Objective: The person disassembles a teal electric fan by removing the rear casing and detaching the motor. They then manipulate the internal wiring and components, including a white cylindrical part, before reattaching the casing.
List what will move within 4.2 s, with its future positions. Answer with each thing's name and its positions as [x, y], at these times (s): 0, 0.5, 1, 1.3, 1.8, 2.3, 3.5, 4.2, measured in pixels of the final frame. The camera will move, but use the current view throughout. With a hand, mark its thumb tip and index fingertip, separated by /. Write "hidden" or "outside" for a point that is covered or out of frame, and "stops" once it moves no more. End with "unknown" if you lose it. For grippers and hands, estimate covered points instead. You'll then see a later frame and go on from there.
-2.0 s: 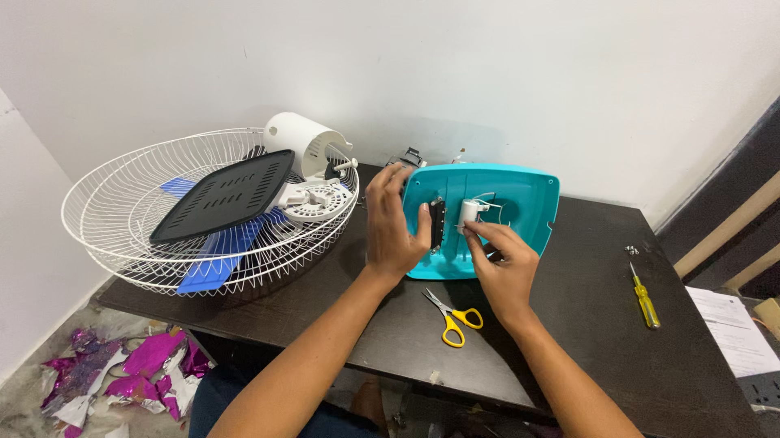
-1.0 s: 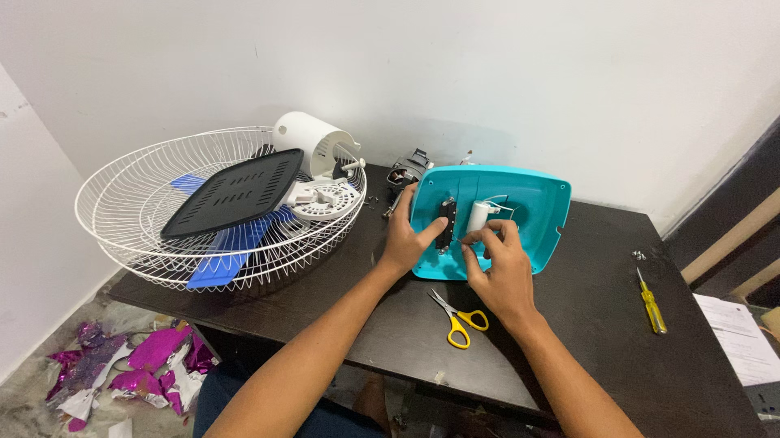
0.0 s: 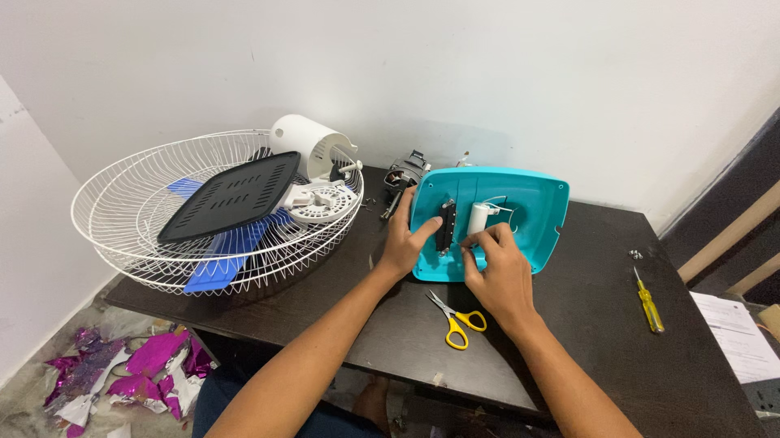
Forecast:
left hand: [438, 221]/[433, 192] [458, 242]/[437, 188] stops

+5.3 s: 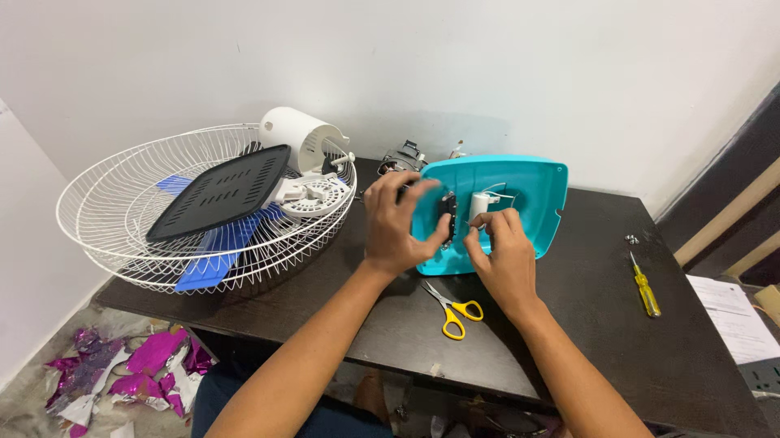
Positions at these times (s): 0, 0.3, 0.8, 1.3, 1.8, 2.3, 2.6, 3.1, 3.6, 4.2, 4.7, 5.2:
left hand: [444, 217]/[431, 185] [467, 233]/[466, 217] [459, 230]/[461, 226] [459, 231]/[461, 224] [444, 208]/[429, 180] [452, 216]/[438, 200] [452, 217]/[438, 202] [451, 216]/[437, 201] [451, 216]/[439, 204] [454, 229]/[437, 187] stops
right hand: [470, 231]/[476, 225] [474, 229]/[477, 224] [493, 223]/[491, 220] [469, 234]/[472, 224] [468, 236]/[469, 229] [464, 242]/[467, 235] [464, 241]/[468, 235] [462, 241]/[466, 235] [460, 238]/[460, 227] [462, 239]/[461, 228] [461, 242]/[467, 212] [458, 240]/[461, 224]

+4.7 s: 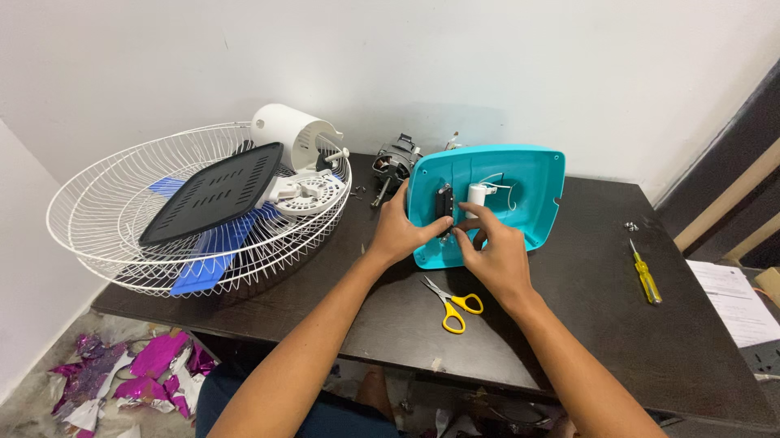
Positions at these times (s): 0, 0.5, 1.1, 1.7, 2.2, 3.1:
left hand: [448, 222]/[431, 181] [448, 221]/[429, 180] [448, 222]/[429, 182] [448, 221]/[430, 181] [447, 216]/[430, 183] [443, 204]/[424, 183]
right hand: [457, 235]/[463, 205] [455, 233]/[456, 217] [457, 234]/[459, 226] [457, 233]/[457, 221] [515, 213]/[513, 205] [493, 217]/[487, 208]

